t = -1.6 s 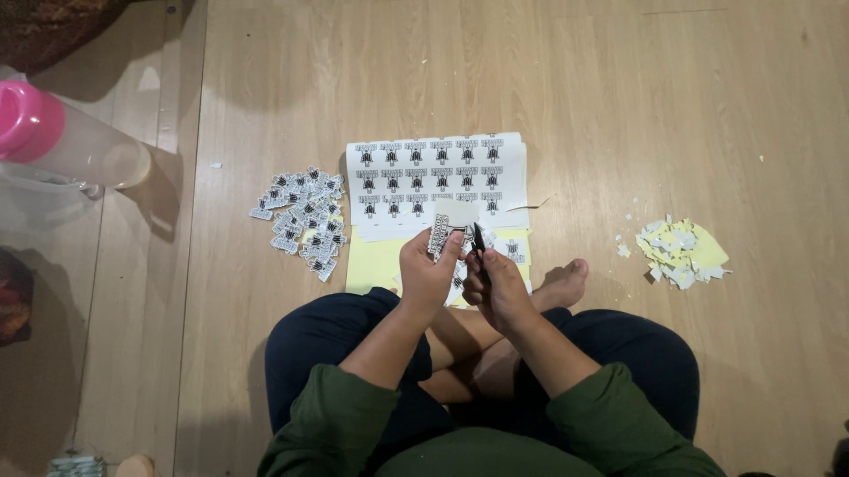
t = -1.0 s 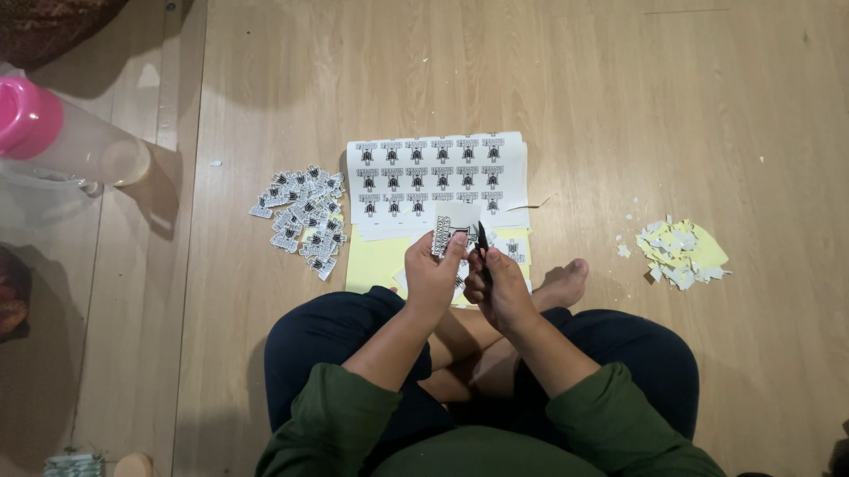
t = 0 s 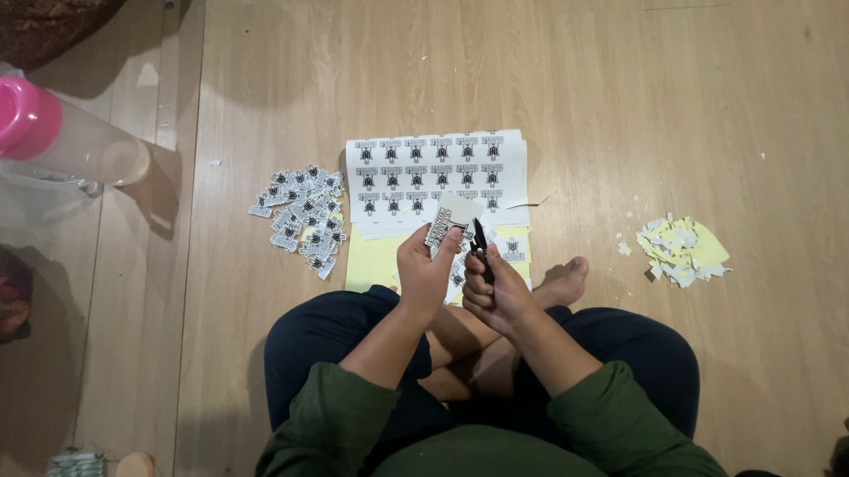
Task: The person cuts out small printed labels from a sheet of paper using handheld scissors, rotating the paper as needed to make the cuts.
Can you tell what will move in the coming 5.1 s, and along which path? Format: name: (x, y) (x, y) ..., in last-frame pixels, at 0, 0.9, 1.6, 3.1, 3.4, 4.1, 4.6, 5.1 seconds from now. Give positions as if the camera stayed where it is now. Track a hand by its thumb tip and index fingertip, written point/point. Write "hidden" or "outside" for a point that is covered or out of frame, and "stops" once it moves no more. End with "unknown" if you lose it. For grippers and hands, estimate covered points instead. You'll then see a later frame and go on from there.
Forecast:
left hand: (456, 230)/(455, 253) (453, 231)/(453, 260) (454, 232)/(454, 257) (463, 237)/(456, 246) (462, 235)/(453, 243) (453, 237)/(444, 243) (452, 238)/(441, 244) (448, 235)/(437, 240)
right hand: (499, 239)/(487, 269) (495, 245)/(478, 271) (494, 243)/(480, 270) (493, 245)/(480, 273) (490, 245)/(479, 273) (487, 246)/(478, 274) stops

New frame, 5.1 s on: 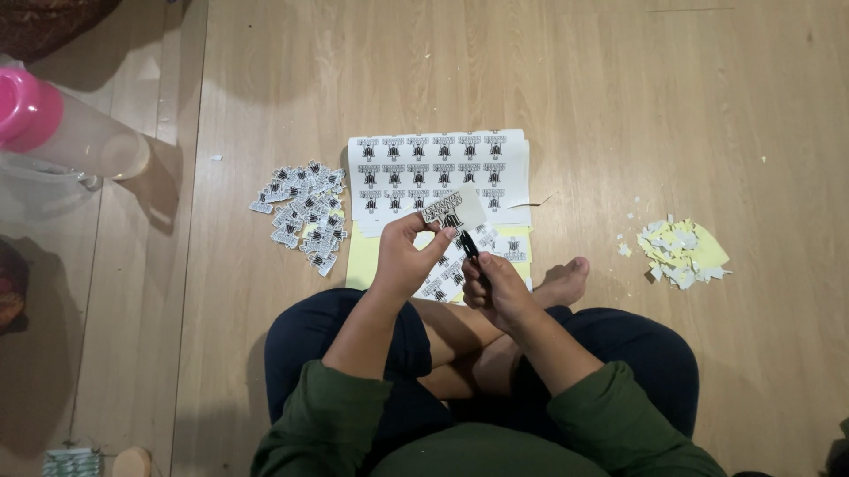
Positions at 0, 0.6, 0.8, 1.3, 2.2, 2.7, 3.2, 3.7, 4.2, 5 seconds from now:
small printed label piece: (452, 212) (454, 212) (454, 213) (456, 215) (457, 217) (457, 216) (456, 216) (457, 216) (462, 223) (457, 229)
left hand: (452, 234)/(440, 239) (453, 236)/(441, 242) (454, 235)/(442, 243) (455, 235)/(444, 243) (458, 238)/(446, 246) (456, 240)/(444, 247) (459, 241)/(445, 247) (459, 242)/(446, 246) (466, 250)/(454, 254) (460, 242)/(432, 260)

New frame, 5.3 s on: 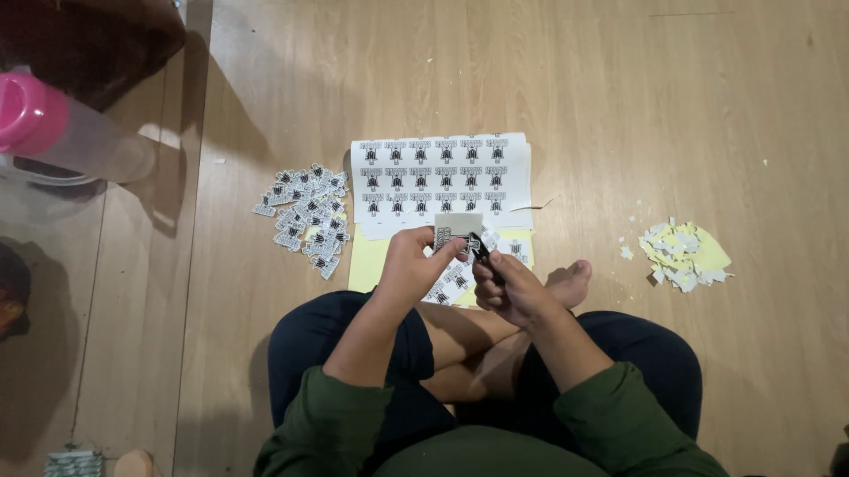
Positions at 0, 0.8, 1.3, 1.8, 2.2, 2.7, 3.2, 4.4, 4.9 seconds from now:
small black scissors: (483, 254) (485, 253) (484, 254) (483, 254) (483, 254) (482, 254) (481, 254) (484, 248) (504, 238)
left hand: (467, 244)/(459, 264) (473, 247)/(471, 271) (471, 245)/(465, 270) (475, 245)/(469, 273) (472, 245)/(470, 273) (474, 245)/(471, 273) (474, 246)/(466, 273) (472, 246)/(453, 269) (460, 234)/(454, 221)
right hand: (495, 247)/(494, 274) (499, 249)/(490, 275) (497, 250)/(489, 276) (498, 250)/(488, 276) (501, 250)/(489, 278) (497, 251)/(487, 278) (496, 250)/(488, 278) (501, 246)/(490, 275) (526, 227)/(488, 239)

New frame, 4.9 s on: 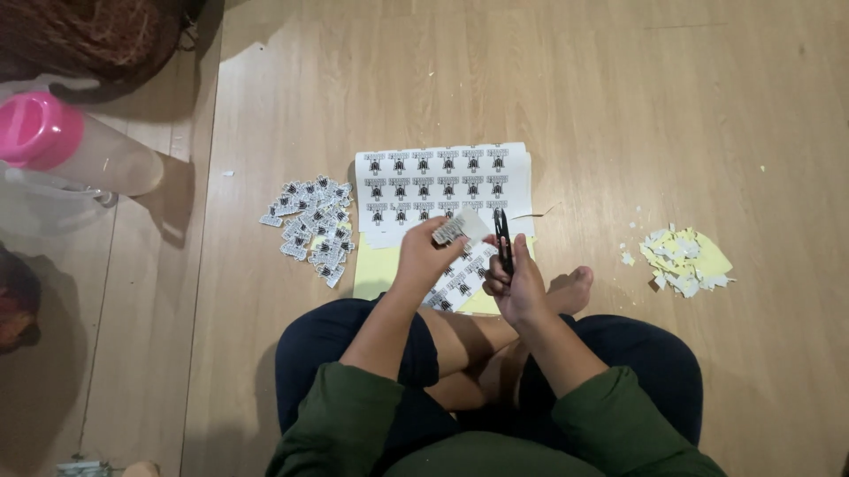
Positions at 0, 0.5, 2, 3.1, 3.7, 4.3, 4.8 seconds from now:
small black scissors: (504, 242) (501, 240) (473, 269) (478, 267) stops
left hand: (462, 239)/(455, 227) (474, 254)/(467, 230) (446, 238)/(439, 244) (453, 247)/(441, 251) stops
right hand: (526, 231)/(489, 243) (488, 251)/(489, 256) (483, 261)/(475, 282) (490, 263)/(480, 284) stops

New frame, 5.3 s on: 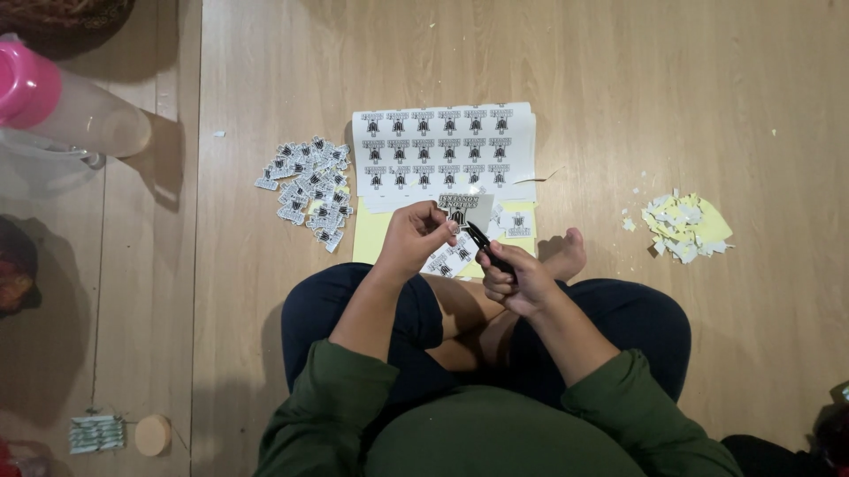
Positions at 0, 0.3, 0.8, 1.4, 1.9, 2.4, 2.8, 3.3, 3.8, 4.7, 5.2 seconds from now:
left hand: (455, 227)/(444, 233) (455, 227)/(444, 233) (455, 227)/(443, 233) (454, 228)/(444, 234) (453, 229)/(444, 231) (456, 229)/(445, 235) (454, 225)/(446, 229) (467, 230)/(457, 233) (475, 236)/(464, 244) stops

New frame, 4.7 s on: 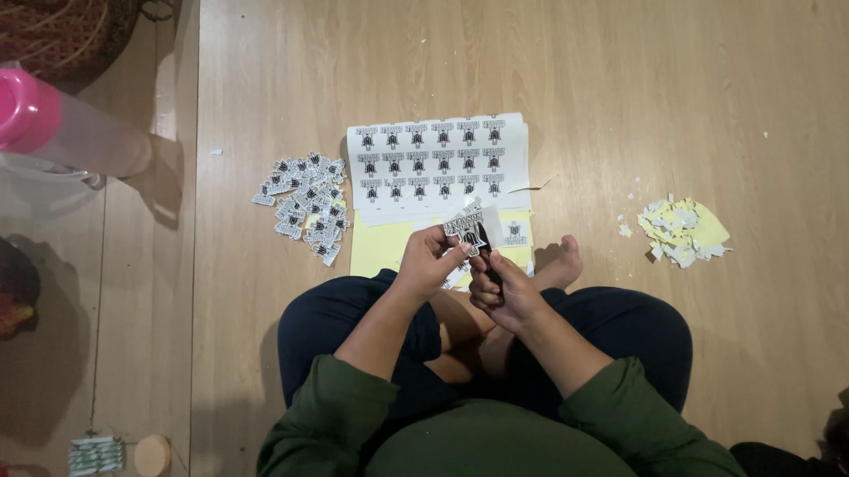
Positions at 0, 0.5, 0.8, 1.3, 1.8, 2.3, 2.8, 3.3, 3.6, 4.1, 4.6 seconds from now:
left hand: (472, 248)/(459, 254) (473, 249)/(459, 254) (473, 250)/(461, 253) (473, 248)/(461, 254) (462, 235)/(468, 231) (460, 232)/(468, 239) (461, 237)/(463, 247) stops

